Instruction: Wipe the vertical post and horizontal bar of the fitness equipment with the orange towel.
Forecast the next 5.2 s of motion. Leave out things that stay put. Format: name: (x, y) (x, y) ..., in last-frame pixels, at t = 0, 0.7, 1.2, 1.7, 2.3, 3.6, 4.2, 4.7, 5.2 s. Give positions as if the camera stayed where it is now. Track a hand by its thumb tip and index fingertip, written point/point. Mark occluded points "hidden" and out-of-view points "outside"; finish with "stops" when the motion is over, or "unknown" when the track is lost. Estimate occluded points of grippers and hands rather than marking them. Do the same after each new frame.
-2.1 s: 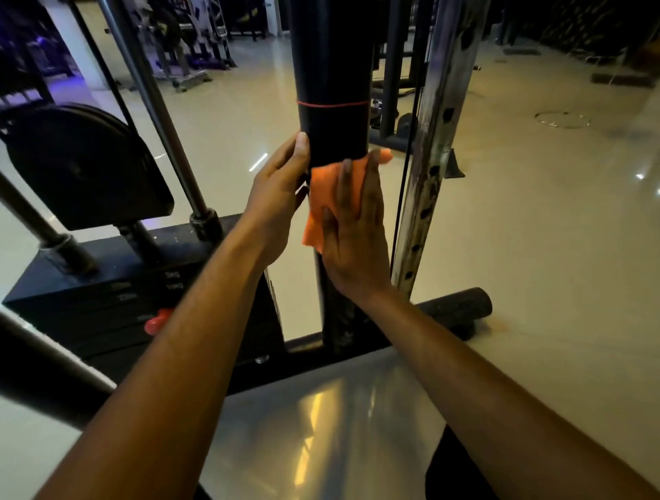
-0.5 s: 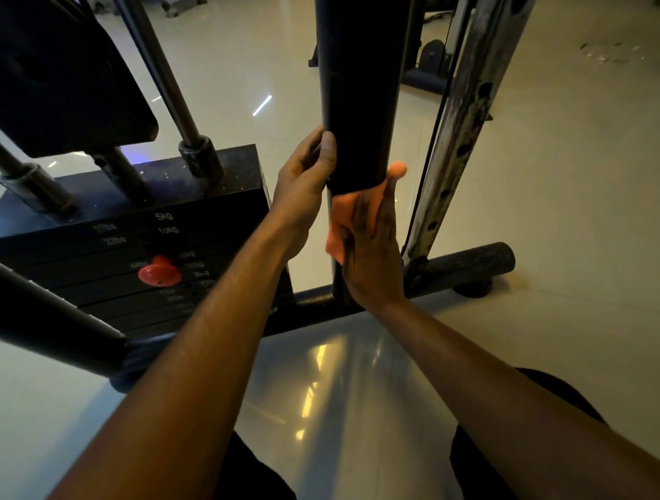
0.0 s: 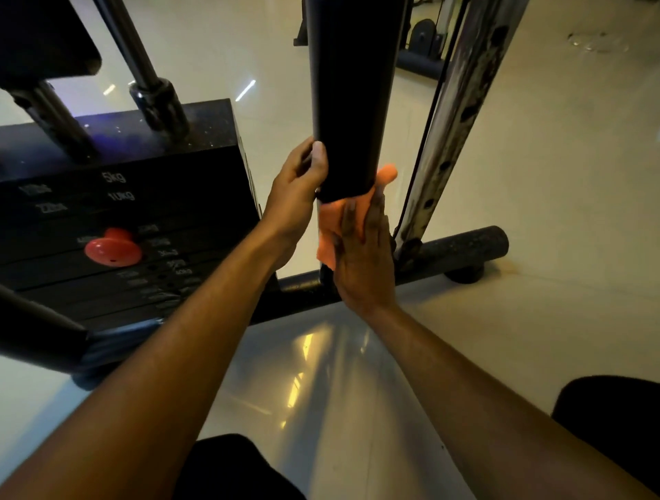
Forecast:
orange towel: (349, 216) (362, 255) (364, 276) (362, 280) (359, 284) (361, 275) (364, 280) (379, 282) outside
left hand: (320, 152)/(327, 141) (323, 213)/(327, 199) (326, 233)/(331, 219) (325, 245)/(328, 229) (325, 247)/(327, 230) (327, 251)/(334, 245) (328, 250)/(334, 240) (337, 274)/(323, 252) (594, 66)/(490, 64)
right hand: (327, 244)/(360, 195) (334, 276)/(358, 247) (337, 280)/(369, 260) (327, 285)/(368, 274) (325, 280)/(369, 278) (331, 294)/(360, 267) (341, 289)/(368, 268) (370, 297)/(370, 271) outside/(649, 101)

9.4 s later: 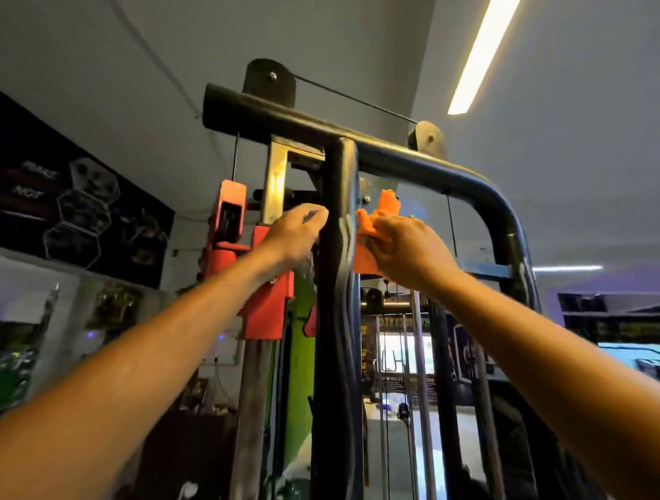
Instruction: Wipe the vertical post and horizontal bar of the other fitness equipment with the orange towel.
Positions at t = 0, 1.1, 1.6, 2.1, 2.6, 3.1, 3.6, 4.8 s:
orange towel: (374, 231) (359, 241) (356, 229) (356, 225) (360, 245) (351, 283) (349, 308) (349, 276)
left hand: (325, 212)/(330, 214) (329, 181)/(334, 201) (314, 164)/(321, 190) (312, 165)/(323, 191) (319, 175)/(328, 198) (319, 202)/(327, 219) (321, 214)/(324, 227) (330, 241)/(345, 257)
right hand: (362, 237)/(370, 239) (341, 232)/(357, 205) (336, 214)/(351, 188) (335, 211)/(349, 184) (341, 235)/(355, 205) (342, 276)/(359, 250) (331, 311)/(352, 280) (345, 271)/(363, 246)

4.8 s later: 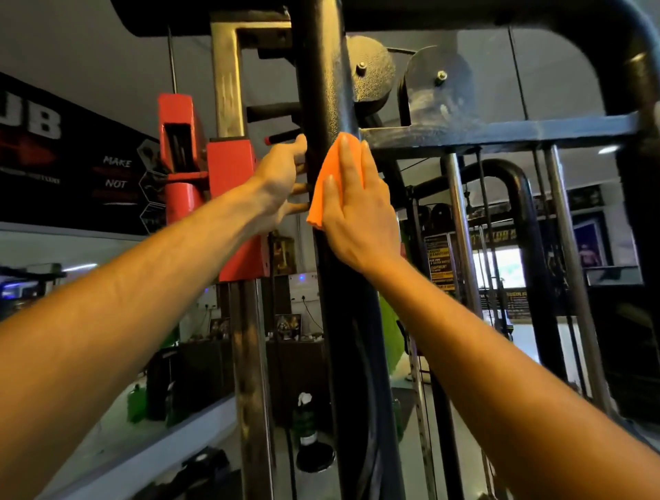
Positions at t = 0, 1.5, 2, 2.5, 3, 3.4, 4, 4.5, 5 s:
orange towel: (340, 181) (347, 296) (352, 338) (363, 391) (373, 441) outside outside outside outside
left hand: (304, 139)/(332, 156) (324, 240)/(315, 212) (329, 271)/(317, 240) (331, 307)/(321, 274) (337, 355)/(328, 319) (340, 385)/(336, 351) (344, 418)/(345, 388) (351, 469)/(340, 432) outside/(348, 479)
right hand: (330, 174)/(353, 133) (329, 298)/(357, 252) (330, 344)/(358, 295) (334, 402)/(353, 350) (343, 451)/(366, 398) outside/(375, 493) outside outside outside

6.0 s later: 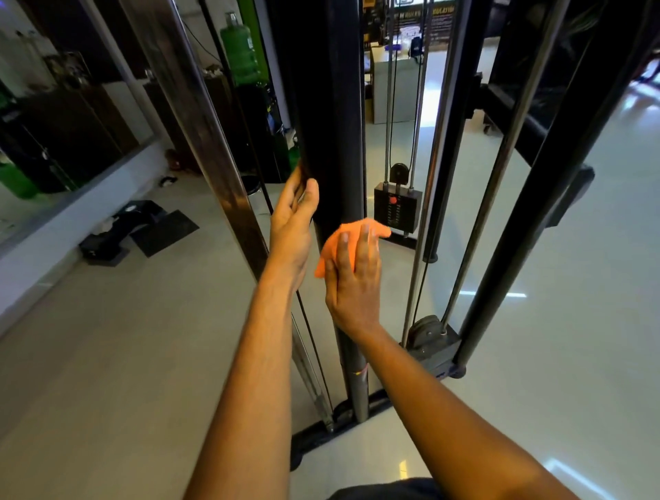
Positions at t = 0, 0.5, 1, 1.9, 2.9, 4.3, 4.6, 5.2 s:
orange towel: (349, 245) (348, 220) (352, 247) (356, 292) (361, 326) (362, 368) (363, 379) (363, 377)
left hand: (315, 186)/(304, 164) (321, 211)/(311, 191) (323, 221)/(313, 204) (334, 281)/(327, 266) (338, 310)/(332, 296) (348, 355)/(339, 336) (347, 362)/(338, 346) (344, 372)/(342, 357)
right hand: (329, 265)/(354, 231) (325, 238)/(353, 202) (333, 267)/(360, 228) (341, 310)/(361, 279) (349, 339)/(360, 313) (352, 375)/(364, 356) (354, 390)/(362, 373) (354, 386)/(362, 369)

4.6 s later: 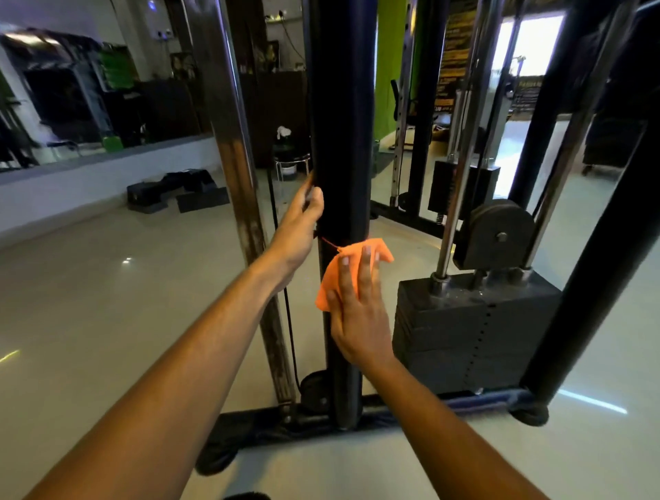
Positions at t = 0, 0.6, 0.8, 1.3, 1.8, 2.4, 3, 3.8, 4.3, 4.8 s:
orange towel: (352, 270) (352, 260) (349, 305) (348, 296) (350, 304) (351, 303) (355, 321) (351, 346) (349, 361) (348, 378)
left hand: (322, 186)/(318, 168) (315, 222)/(321, 202) (314, 233)/(329, 220) (310, 240)/(322, 227) (321, 254)/(322, 232) (327, 286)/(332, 273) (324, 309)/(330, 293) (325, 321)/(338, 317) (328, 345)/(335, 328) (329, 349)/(330, 328)
right hand: (331, 293)/(352, 250) (332, 276)/(354, 237) (332, 320)/(355, 283) (336, 303)/(368, 266) (330, 318)/(358, 285) (333, 318)/(358, 286) (336, 336)/(360, 305) (341, 356)/(360, 326) (339, 369)/(359, 344) (337, 395)/(353, 369)

